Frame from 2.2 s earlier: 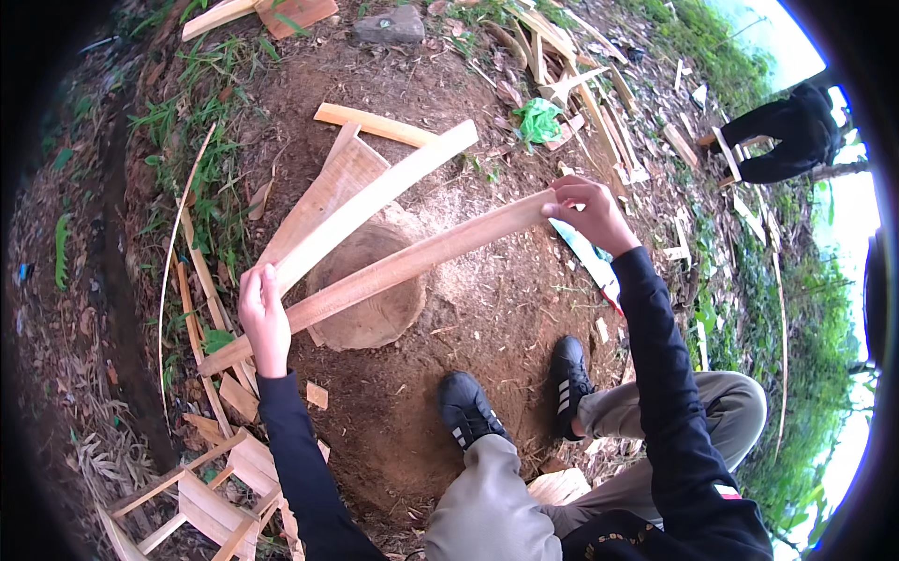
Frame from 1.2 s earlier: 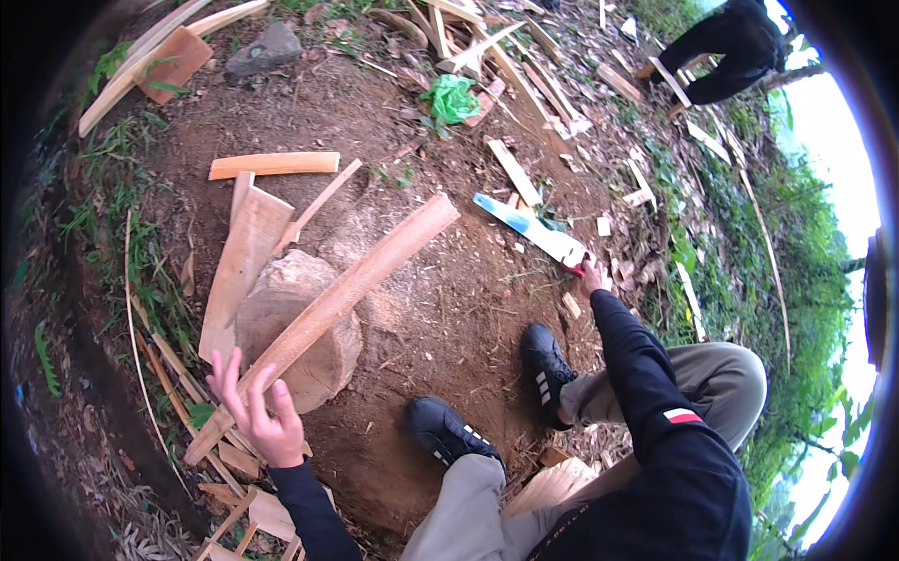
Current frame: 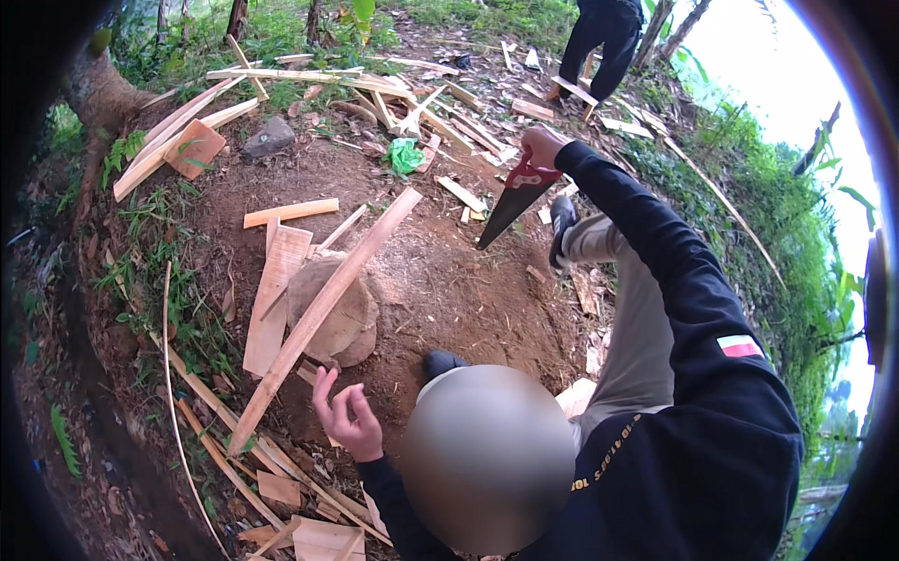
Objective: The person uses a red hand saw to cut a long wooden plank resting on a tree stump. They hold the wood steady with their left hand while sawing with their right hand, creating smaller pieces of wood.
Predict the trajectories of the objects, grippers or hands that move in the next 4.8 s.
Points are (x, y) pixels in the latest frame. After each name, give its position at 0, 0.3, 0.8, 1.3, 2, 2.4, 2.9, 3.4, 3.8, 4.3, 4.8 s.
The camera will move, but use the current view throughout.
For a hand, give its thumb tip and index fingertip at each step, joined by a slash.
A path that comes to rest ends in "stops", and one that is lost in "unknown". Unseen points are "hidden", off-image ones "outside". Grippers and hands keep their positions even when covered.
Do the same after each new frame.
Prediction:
long wooden plank: (320, 309) (320, 309) (320, 309) (343, 301) (319, 318) (322, 329) (319, 334) (316, 333) (310, 339) (309, 342) (312, 330)
red-handled hand saw: (515, 196) (540, 205) (526, 205) (550, 228) (493, 185) (438, 184) (427, 219) (423, 220) (432, 215) (445, 225) (436, 222)
left hand: (353, 388)/(356, 389) (389, 421)/(392, 421) (378, 302)/(373, 308) (375, 272)/(351, 257) (368, 262)/(333, 246) (379, 259)/(361, 255) (390, 260)/(366, 255) (387, 259)/(366, 254) (385, 258)/(363, 252) (386, 260)/(364, 258) (383, 259)/(360, 259)
right hand: (535, 158)/(531, 152) (554, 167)/(550, 164) (564, 213)/(555, 198) (582, 235)/(594, 246) (600, 208)/(611, 237) (493, 253)/(504, 263) (469, 275)/(482, 285) (465, 278)/(481, 289) (477, 253)/(479, 279) (472, 262)/(474, 273) (462, 260)/(462, 263)

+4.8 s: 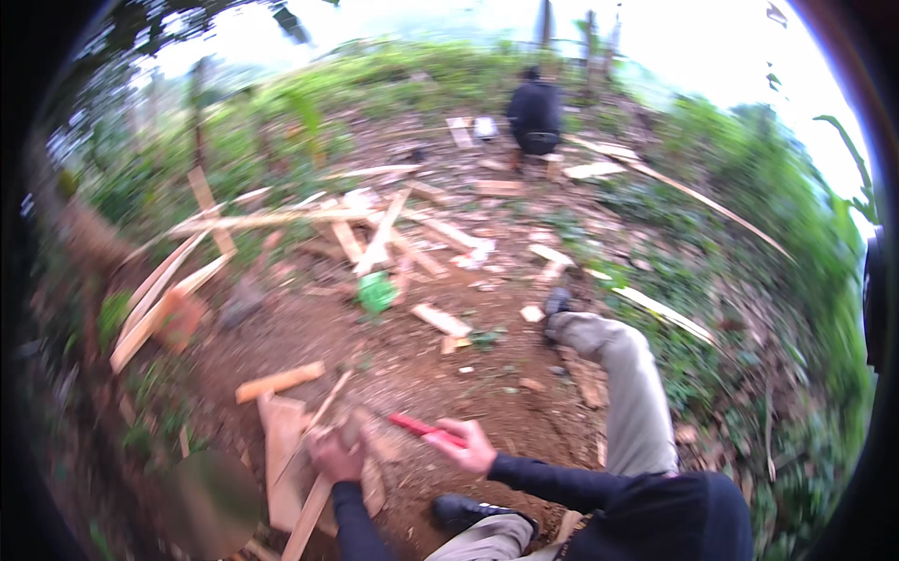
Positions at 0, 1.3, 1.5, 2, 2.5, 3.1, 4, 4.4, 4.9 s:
long wooden plank: (317, 498) (317, 503) (317, 501) (316, 502) (309, 519) (310, 518) (327, 514) stops
red-handled hand saw: (389, 417) (392, 410) (389, 414) (396, 411) (389, 407) (412, 393) (428, 394) stops
left hand: (361, 433)/(341, 435) (363, 436)/(342, 434) (362, 437)/(342, 435) (365, 435)/(346, 433) (370, 427)/(351, 430) (365, 422)/(345, 421) (540, 436)/(531, 398) (496, 505)/(482, 470) (343, 503)/(310, 497)
right hand: (426, 439)/(429, 437) (438, 424)/(427, 408) (433, 428)/(424, 412) (441, 419)/(432, 407) (448, 407)/(434, 396) (463, 398)/(452, 388) (459, 394)/(457, 381) stops

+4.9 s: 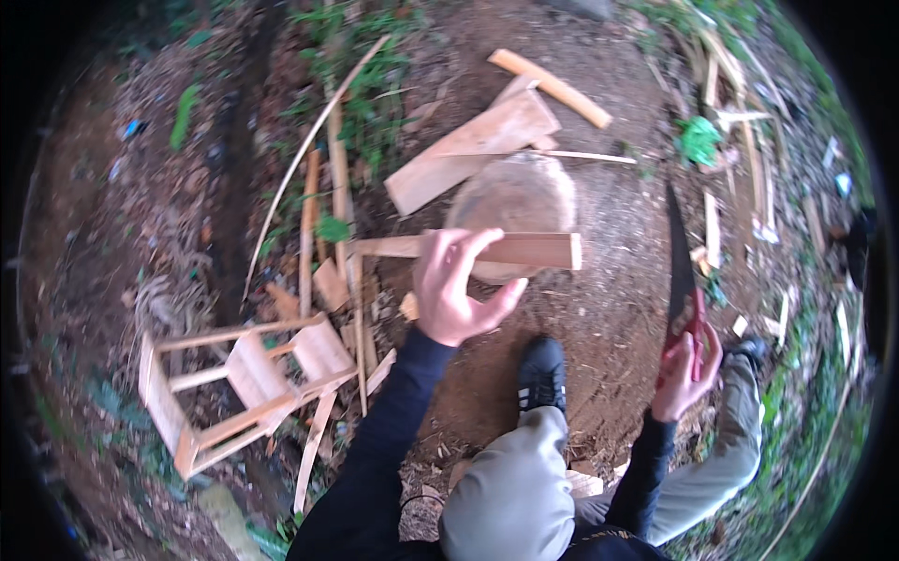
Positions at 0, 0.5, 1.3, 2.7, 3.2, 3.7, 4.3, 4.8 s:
long wooden plank: (485, 248) (443, 248) (445, 244) (434, 219) (439, 219) (445, 247) (468, 312) (446, 370)
red-handled hand saw: (683, 288) (640, 265) (619, 268) (651, 269) (621, 270) (621, 271) (617, 248) (589, 229)
left hand: (530, 278)/(503, 228) (551, 222)/(549, 192) (549, 219)/(553, 191) (533, 191)/(525, 185) (553, 218)/(542, 194) (547, 203)/(547, 191) (542, 169)/(530, 170) (538, 171)/(531, 163)
right hand: (693, 337)/(705, 324) (655, 356)/(673, 328) (641, 342)/(654, 311) (668, 341)/(677, 314) (628, 349)/(649, 320) (630, 347)/(650, 319) (621, 333)/(643, 305) (596, 321)/(622, 288)

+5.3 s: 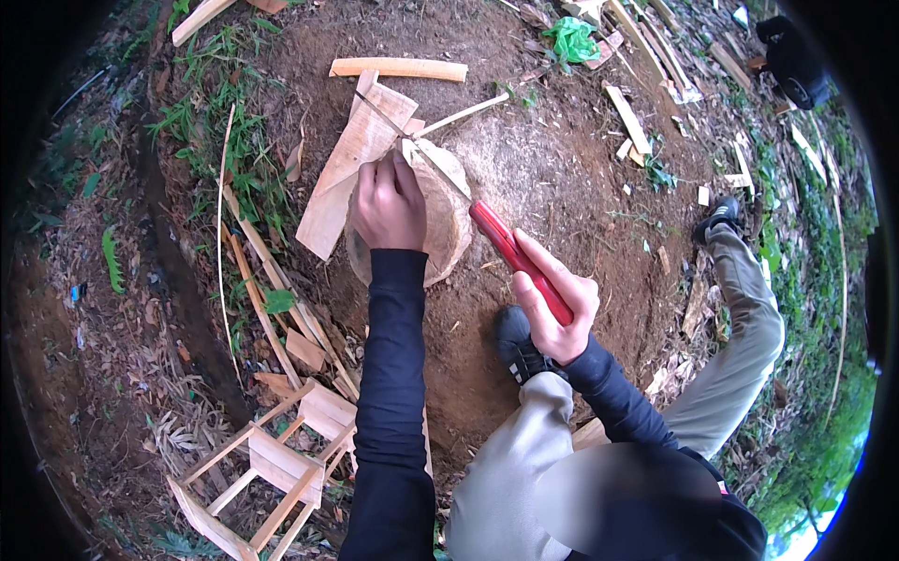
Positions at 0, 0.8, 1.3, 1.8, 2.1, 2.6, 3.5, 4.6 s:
long wooden plank: (426, 428) (426, 333) (429, 335) (427, 339) (412, 312) (415, 188) (424, 186) (369, 300)
red-handled hand saw: (461, 194) (448, 191) (456, 197) (462, 171) (455, 186) (477, 203) (506, 200) (535, 200)
left hand: (398, 159)/(392, 157) (391, 158)/(387, 162) (391, 157)/(388, 164) (395, 156)/(392, 161) (381, 172)/(377, 171) (429, 187)/(404, 165) (443, 188)/(415, 163) (464, 200)/(451, 174)
right hand: (516, 280)/(524, 231) (499, 271)/(504, 223) (509, 282)/(519, 234) (535, 236)/(530, 191) (529, 255)/(523, 210) (541, 287)/(544, 238) (582, 268)/(578, 224) (600, 274)/(601, 233)

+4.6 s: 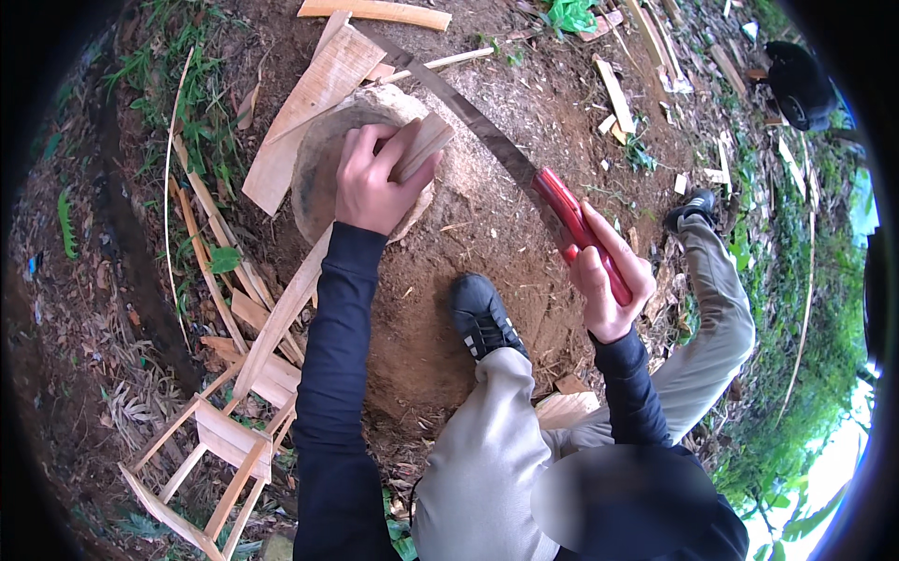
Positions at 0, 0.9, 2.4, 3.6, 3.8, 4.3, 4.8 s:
red-handled hand saw: (514, 161) (517, 153) (486, 149) (479, 155) (483, 153) (495, 158) (479, 151)
right hand: (580, 252)/(587, 208) (619, 203)/(588, 180) (547, 239)/(558, 188) (543, 244)/(552, 199) (546, 241)/(555, 195) (554, 242)/(565, 195) (547, 239)/(554, 193)

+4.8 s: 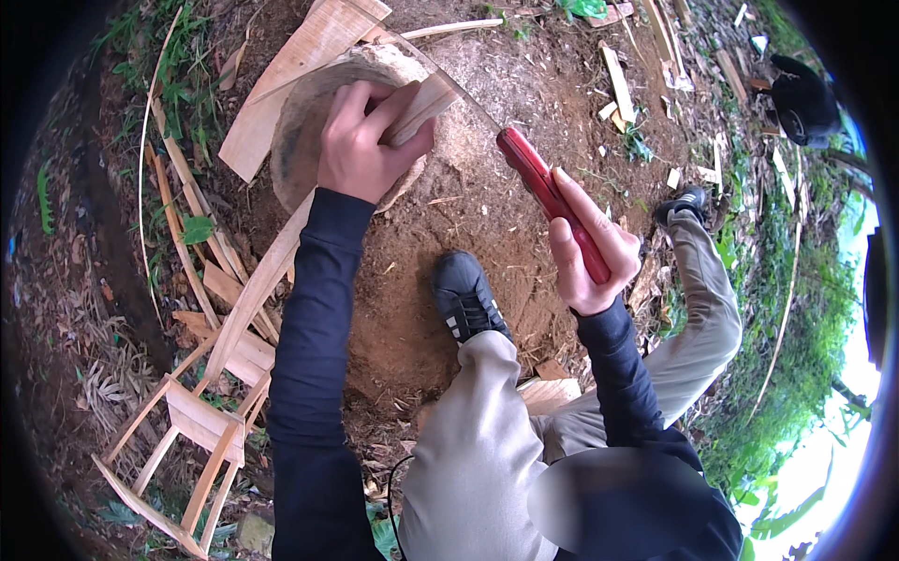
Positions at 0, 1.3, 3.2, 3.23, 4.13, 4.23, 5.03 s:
long wooden plank: (292, 236) (394, 42) (283, 267) (290, 248) (273, 159) (268, 153) (269, 150)
red-handled hand saw: (487, 119) (576, 149) (558, 145) (557, 145) (573, 150) (570, 149) (550, 233)
left hand: (421, 121)/(416, 87) (436, 80)/(430, 71) (410, 102)/(390, 87) (411, 113)/(388, 93) (411, 125)/(378, 115) (403, 128)/(371, 113) (396, 162)/(355, 153)
right hand: (553, 220)/(566, 172) (609, 235)/(622, 204) (623, 238)/(619, 201) (624, 238)/(619, 201) (627, 248)/(629, 211) (626, 254)/(628, 213) (609, 318)/(616, 265)

